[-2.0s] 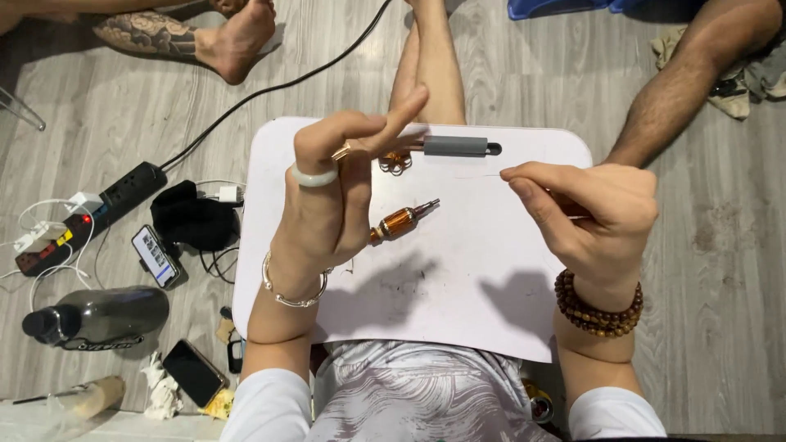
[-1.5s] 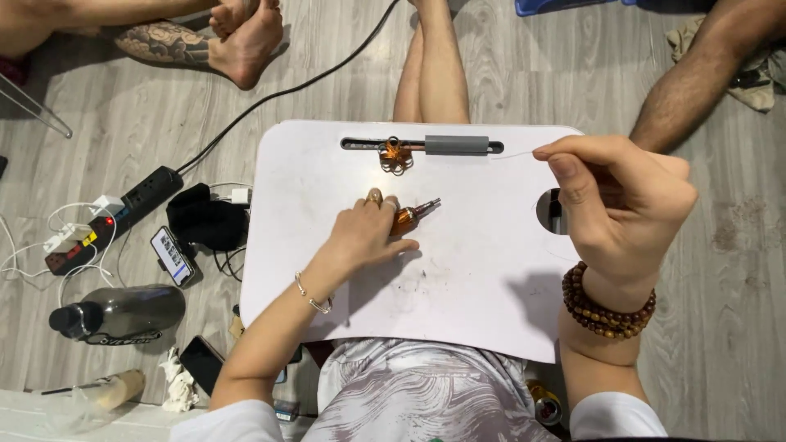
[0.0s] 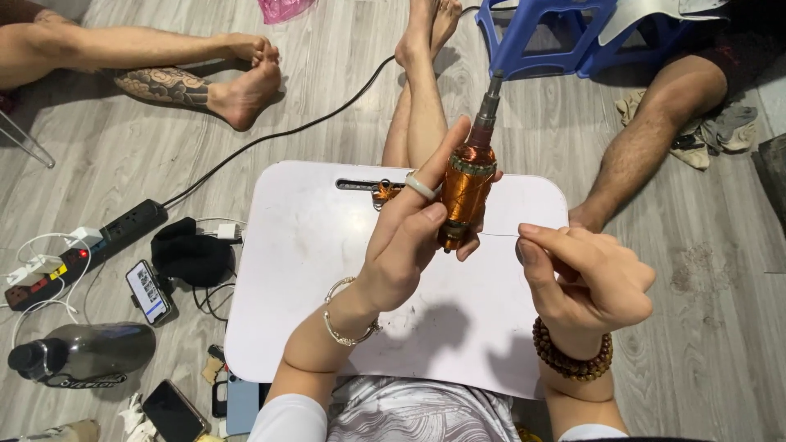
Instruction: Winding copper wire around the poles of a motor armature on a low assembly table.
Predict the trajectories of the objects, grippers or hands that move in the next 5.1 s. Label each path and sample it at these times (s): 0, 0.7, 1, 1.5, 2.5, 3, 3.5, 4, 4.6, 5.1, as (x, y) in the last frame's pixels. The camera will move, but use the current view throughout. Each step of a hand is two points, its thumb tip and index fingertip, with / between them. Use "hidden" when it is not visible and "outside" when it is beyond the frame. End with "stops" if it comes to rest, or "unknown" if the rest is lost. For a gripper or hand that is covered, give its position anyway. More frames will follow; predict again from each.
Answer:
copper-wound motor armature: (469, 182) (460, 181) (459, 182) (463, 187) (473, 194) (481, 202) (493, 212) stops
thin copper wire: (508, 235) (504, 232) (505, 232) (507, 234) (517, 250) (514, 250) (509, 253) (507, 249) (512, 244) (512, 242)
left hand: (443, 213)/(464, 124) (447, 220)/(448, 121) (446, 224)/(446, 123) (447, 227)/(456, 127) (457, 215)/(461, 132) (467, 228)/(470, 144) (478, 237)/(486, 154) (479, 236)/(484, 154) (483, 240)/(489, 152) (486, 242)/(493, 155)
right hand: (520, 237)/(532, 231) (519, 233)/(530, 229) (519, 234)/(530, 229) (521, 236)/(532, 231) (528, 253)/(532, 261) (521, 254)/(522, 254) (512, 257)/(512, 253) (510, 251)/(511, 247) (516, 247)/(516, 244) (514, 246)/(516, 246)

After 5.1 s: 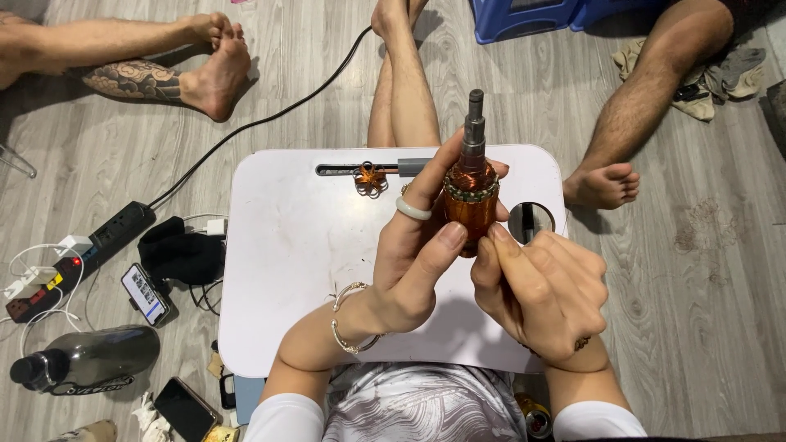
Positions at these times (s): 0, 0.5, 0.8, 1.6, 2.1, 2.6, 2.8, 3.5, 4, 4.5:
copper-wound motor armature: (472, 199) (469, 200) (463, 187) (461, 182) (465, 192) (460, 195) (462, 193) (442, 194) (442, 201) (454, 208)
thin copper wire: (490, 230) (495, 227) (499, 218) (499, 215) (504, 218) (494, 245) (509, 224) (478, 247) (488, 241) (497, 232)
left hand: (460, 233)/(461, 138) (451, 228)/(458, 137) (449, 221)/(445, 126) (451, 220)/(435, 124) (455, 234)/(443, 129) (451, 259)/(445, 129) (448, 260)/(446, 124) (430, 248)/(431, 118) (434, 261)/(438, 121) (444, 228)/(463, 132)
right hand: (493, 233)/(493, 233) (499, 227)/(500, 229) (512, 225)/(511, 231) (509, 219)/(511, 229) (515, 224)/(517, 231) (508, 255)/(508, 255) (520, 234)/(527, 232) (488, 253)/(492, 253) (501, 249)/(505, 250) (513, 242)/(516, 242)

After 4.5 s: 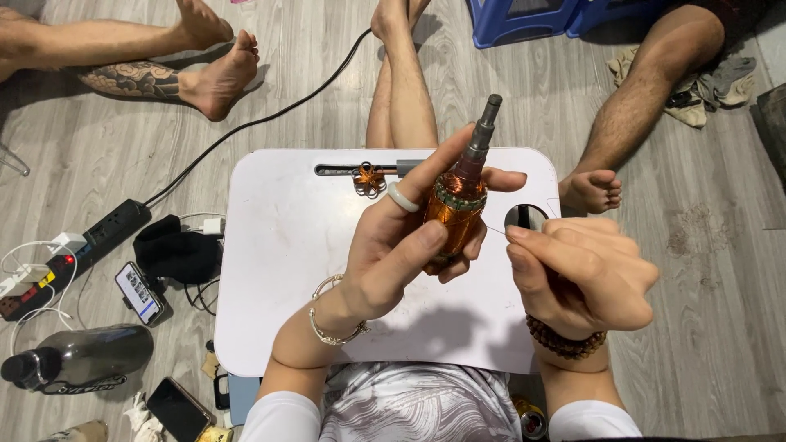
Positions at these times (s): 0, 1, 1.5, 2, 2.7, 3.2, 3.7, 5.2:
copper-wound motor armature: (457, 205) (435, 199) (440, 201) (445, 202) (425, 192) (430, 202) (436, 208) (406, 172)
thin copper wire: (499, 231) (474, 251) (490, 234) (487, 229) (455, 249) (474, 240) (486, 227) (449, 240)
left hand: (446, 225)/(467, 130) (409, 197)/(440, 129) (423, 212)/(452, 147) (426, 197)/(460, 135) (403, 185)/(455, 130) (408, 187)/(469, 131) (412, 190)/(471, 143) (400, 166)/(434, 107)
right hand: (514, 240)/(517, 240) (483, 257)/(488, 258) (505, 240)/(510, 241) (500, 233)/(505, 234) (467, 249)/(470, 252) (482, 240)/(488, 243) (499, 232)/(503, 232) (461, 240)/(462, 241)

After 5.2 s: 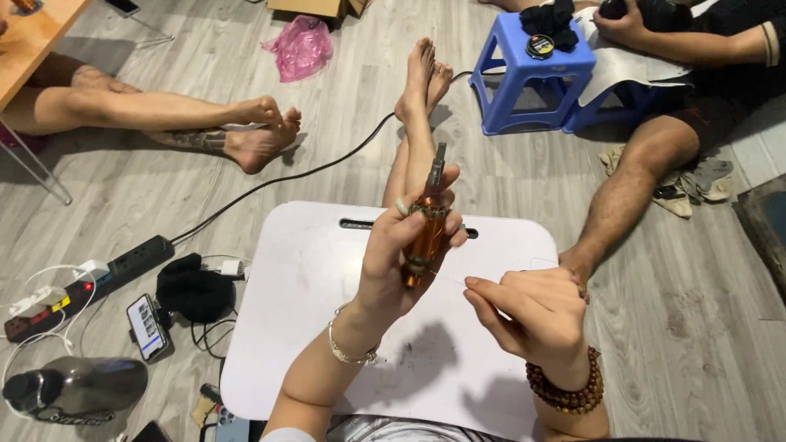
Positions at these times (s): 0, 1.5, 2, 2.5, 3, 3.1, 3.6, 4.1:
copper-wound motor armature: (427, 225) (404, 217) (397, 216) (405, 209) (418, 219) (423, 220) (446, 239) (462, 245)
thin copper wire: (461, 285) hidden hidden (487, 283) (487, 283) (487, 283) (482, 255) (485, 258)
left hand: (423, 219)/(453, 175) (451, 234)/(427, 192) (445, 232)/(419, 187) (435, 221)/(425, 178) (437, 219)/(444, 190) (421, 214)/(446, 189) (429, 242)/(461, 187) (459, 271)/(476, 186)
right hand: (470, 286)/(471, 287) (702, 69)/(666, 90) (542, 173)/(551, 138) (480, 246)/(474, 232) (498, 237)/(484, 254) (517, 236)/(499, 254) (508, 255)/(499, 254) (504, 263)/(501, 260)

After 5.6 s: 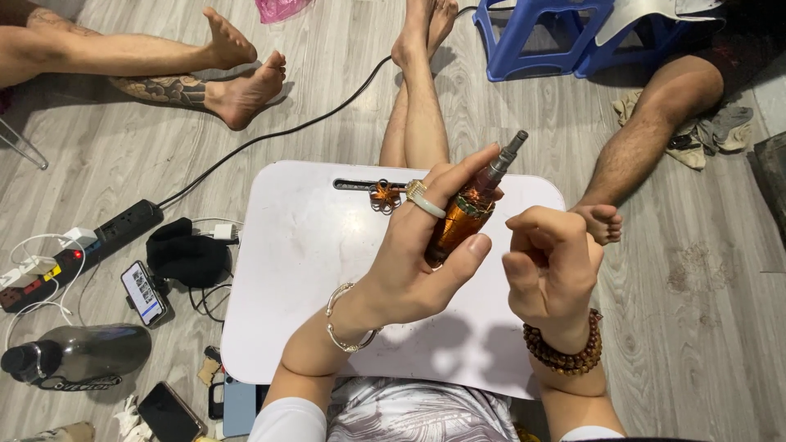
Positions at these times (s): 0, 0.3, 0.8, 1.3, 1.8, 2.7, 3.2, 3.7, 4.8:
copper-wound motor armature: (467, 214) (468, 217) (473, 226) (479, 223) (480, 222) (465, 217) (457, 218) (457, 203) (462, 199)
thin copper wire: hidden (496, 237) (509, 233) (491, 244) (488, 241) (496, 237) (481, 241) (483, 235) (472, 245)
left hand: (483, 240)/(494, 151) (478, 252)/(497, 155) (492, 253)/(511, 164) (477, 266)/(501, 161) (476, 265)/(506, 162) (449, 233)/(489, 147) (443, 225)/(483, 150) (445, 226)/(460, 123) (446, 227)/(462, 124)
right hand: (515, 247)/(513, 224) (521, 235)/(511, 238) (524, 234)/(524, 230) (487, 250)/(503, 241) (481, 250)/(502, 236) (517, 244)/(510, 242) (500, 251)/(493, 246) (502, 240)/(496, 235) (488, 244)/(483, 247)

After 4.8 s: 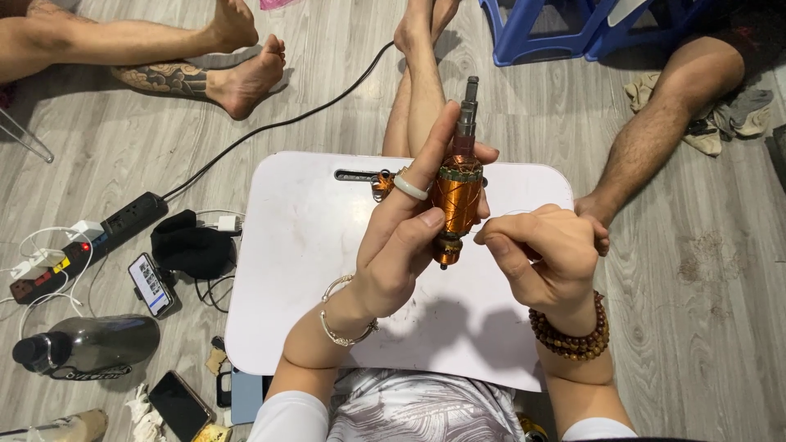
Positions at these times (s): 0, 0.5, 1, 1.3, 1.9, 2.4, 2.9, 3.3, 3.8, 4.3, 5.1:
copper-wound motor armature: (458, 190) (467, 194) (453, 181) (443, 174) (443, 174) (440, 173) (442, 175) (441, 173) (442, 174) (448, 180) (454, 187)
thin copper wire: (472, 237) (476, 242) (479, 230) (474, 223) (470, 226) (470, 226) (469, 225) (465, 227) (463, 223) (468, 225) (471, 231)
left hand: (442, 219)/(457, 111) (449, 229)/(469, 117) (439, 220)/(451, 104) (438, 209)/(425, 98) (439, 218)/(427, 102) (437, 220)/(420, 102) (440, 220)/(422, 103) (445, 223)/(417, 96) (441, 220)/(420, 98) (444, 226)/(425, 107) (456, 242)/(431, 114)
right hand: (488, 236)/(483, 238) (495, 241)/(489, 243) (500, 233)/(493, 231) (494, 226)/(486, 230) (486, 225)/(477, 225) (483, 225)/(478, 224) (481, 222)/(476, 222) (472, 224)/(470, 226) (474, 220)/(467, 217) (473, 220)/(482, 220) (471, 227)/(481, 227)

